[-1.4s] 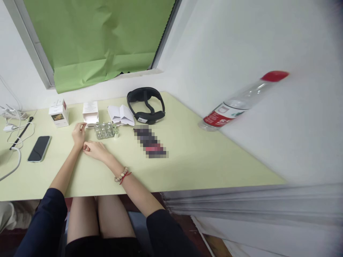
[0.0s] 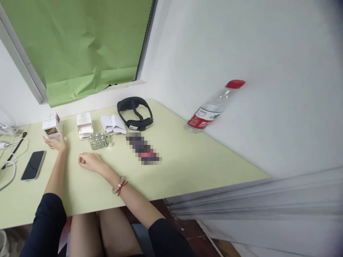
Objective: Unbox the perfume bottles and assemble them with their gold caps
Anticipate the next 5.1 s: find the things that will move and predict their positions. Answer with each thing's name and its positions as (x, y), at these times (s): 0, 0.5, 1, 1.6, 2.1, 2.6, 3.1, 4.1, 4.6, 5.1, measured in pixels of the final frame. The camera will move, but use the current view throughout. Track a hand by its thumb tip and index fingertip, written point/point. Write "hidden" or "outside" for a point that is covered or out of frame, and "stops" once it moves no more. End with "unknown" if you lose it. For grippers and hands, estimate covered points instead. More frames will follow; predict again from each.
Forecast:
white perfume carton with picture: (51, 129) (54, 132) (55, 147) (63, 157) (67, 150) (70, 150) (70, 149) (72, 152) (71, 150) (72, 149)
left hand: (61, 133)/(49, 133) (64, 137)/(49, 138) (64, 142)/(51, 146) (72, 153)/(55, 150) (75, 151)/(61, 142) (75, 151)/(64, 140) (78, 153)/(67, 140) (79, 155)/(73, 142) (77, 153)/(71, 140) (77, 152)/(71, 140)
right hand: (81, 163)/(80, 163) (81, 163)/(79, 163) (82, 162)/(78, 158) (79, 163)/(77, 146) (74, 164)/(75, 148) (76, 164)/(74, 153) (77, 159)/(75, 142) (79, 156)/(76, 148) (78, 158)/(74, 148) (80, 156)/(78, 147)

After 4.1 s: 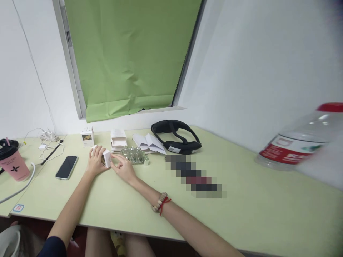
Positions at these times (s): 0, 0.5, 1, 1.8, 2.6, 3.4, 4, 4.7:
left hand: (109, 164)/(106, 150) (107, 162)/(103, 148) (107, 161)/(104, 147) (108, 162)/(104, 148) (109, 161)/(105, 148) (108, 162)/(105, 148) (107, 160)/(106, 150) (110, 159)/(112, 154)
right hand: (111, 163)/(108, 155) (110, 166)/(107, 154) (111, 165)/(110, 155) (111, 165)/(112, 159) (113, 165)/(109, 160) (110, 164)/(107, 165) (114, 163)/(107, 165) (111, 163)/(111, 156)

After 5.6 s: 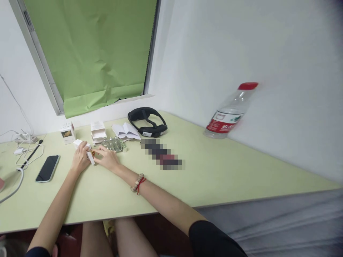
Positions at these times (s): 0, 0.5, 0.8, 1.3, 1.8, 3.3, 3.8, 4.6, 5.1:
white perfume carton with picture: (85, 151) (86, 150) (86, 150) (75, 147) (75, 148) (72, 145) stops
clear glass perfume bottle: (91, 152) (92, 151) (95, 152) (95, 156) stops
gold bottle cap: (94, 153) (95, 150) (98, 148) (99, 147) (98, 147) (101, 145) (99, 145) (122, 132) (128, 137)
left hand: (91, 154)/(90, 149) (91, 154)/(90, 147) (93, 155)/(91, 144) (83, 148)/(69, 139) (83, 148)/(71, 144) (80, 148)/(71, 143) (96, 151)/(95, 149) (105, 162)/(104, 164) (103, 161)/(103, 162)
right hand: (93, 157)/(91, 150) (96, 153)/(91, 149) (98, 149)/(95, 145) (98, 149)/(97, 145) (95, 150)/(95, 145) (97, 145)/(97, 143) (95, 148)/(97, 143) (118, 133)/(118, 130) (122, 136)/(124, 140)

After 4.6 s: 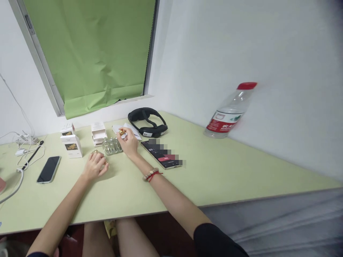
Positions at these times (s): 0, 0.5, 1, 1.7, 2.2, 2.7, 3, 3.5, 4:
gold bottle cap: (123, 133) (128, 138) (130, 142) (126, 155) stops
right hand: (119, 133)/(119, 130) (122, 137)/(124, 141) (126, 145)/(126, 143) (125, 144)/(126, 145) (120, 153)/(125, 156) (125, 163)/(123, 160) (123, 169)/(122, 162) (121, 156)/(119, 162) (120, 155)/(121, 156)

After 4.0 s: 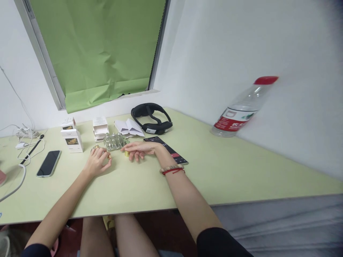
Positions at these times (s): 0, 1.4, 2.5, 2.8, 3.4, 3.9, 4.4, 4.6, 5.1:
gold bottle cap: (126, 153) (127, 149) (119, 152) stops
small gold spray nozzle: (109, 157) (110, 157) (111, 156) (111, 155) (116, 142) (130, 143) (129, 145) (129, 145) hidden
left hand: (108, 158)/(109, 157) (108, 158)/(109, 157) (111, 157)/(109, 156) (110, 156)/(109, 154) (109, 154)/(108, 149) (104, 151)/(98, 141) (106, 152)/(97, 147) (107, 153)/(99, 149) (106, 152)/(101, 148)
right hand: (121, 150)/(121, 152) (124, 139)/(130, 149) (115, 162)/(118, 157) (111, 159)/(111, 156) (113, 143)/(113, 145) (131, 143)/(132, 144) (132, 133)/(132, 137) (128, 131)/(130, 140) (126, 139)/(128, 145)

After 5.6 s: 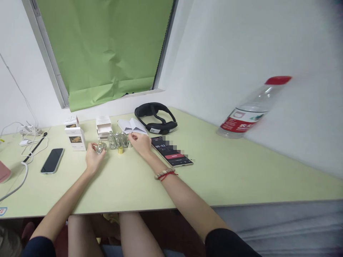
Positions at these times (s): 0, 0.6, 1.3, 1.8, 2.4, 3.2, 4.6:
clear glass perfume bottle: (100, 148) (100, 147) (103, 146) (103, 146) (104, 142) stops
left hand: (103, 149)/(97, 146) (105, 149)/(98, 142) (104, 150)/(102, 139) (105, 152)/(108, 148) (107, 154)/(110, 149) (107, 155)/(111, 153) (108, 156)/(111, 154)
right hand: (129, 134)/(129, 141) (121, 137)/(120, 138) (111, 143)/(107, 133) (115, 138)/(113, 129) (132, 134)/(131, 132) (132, 138)/(130, 138) (116, 143)/(120, 149)

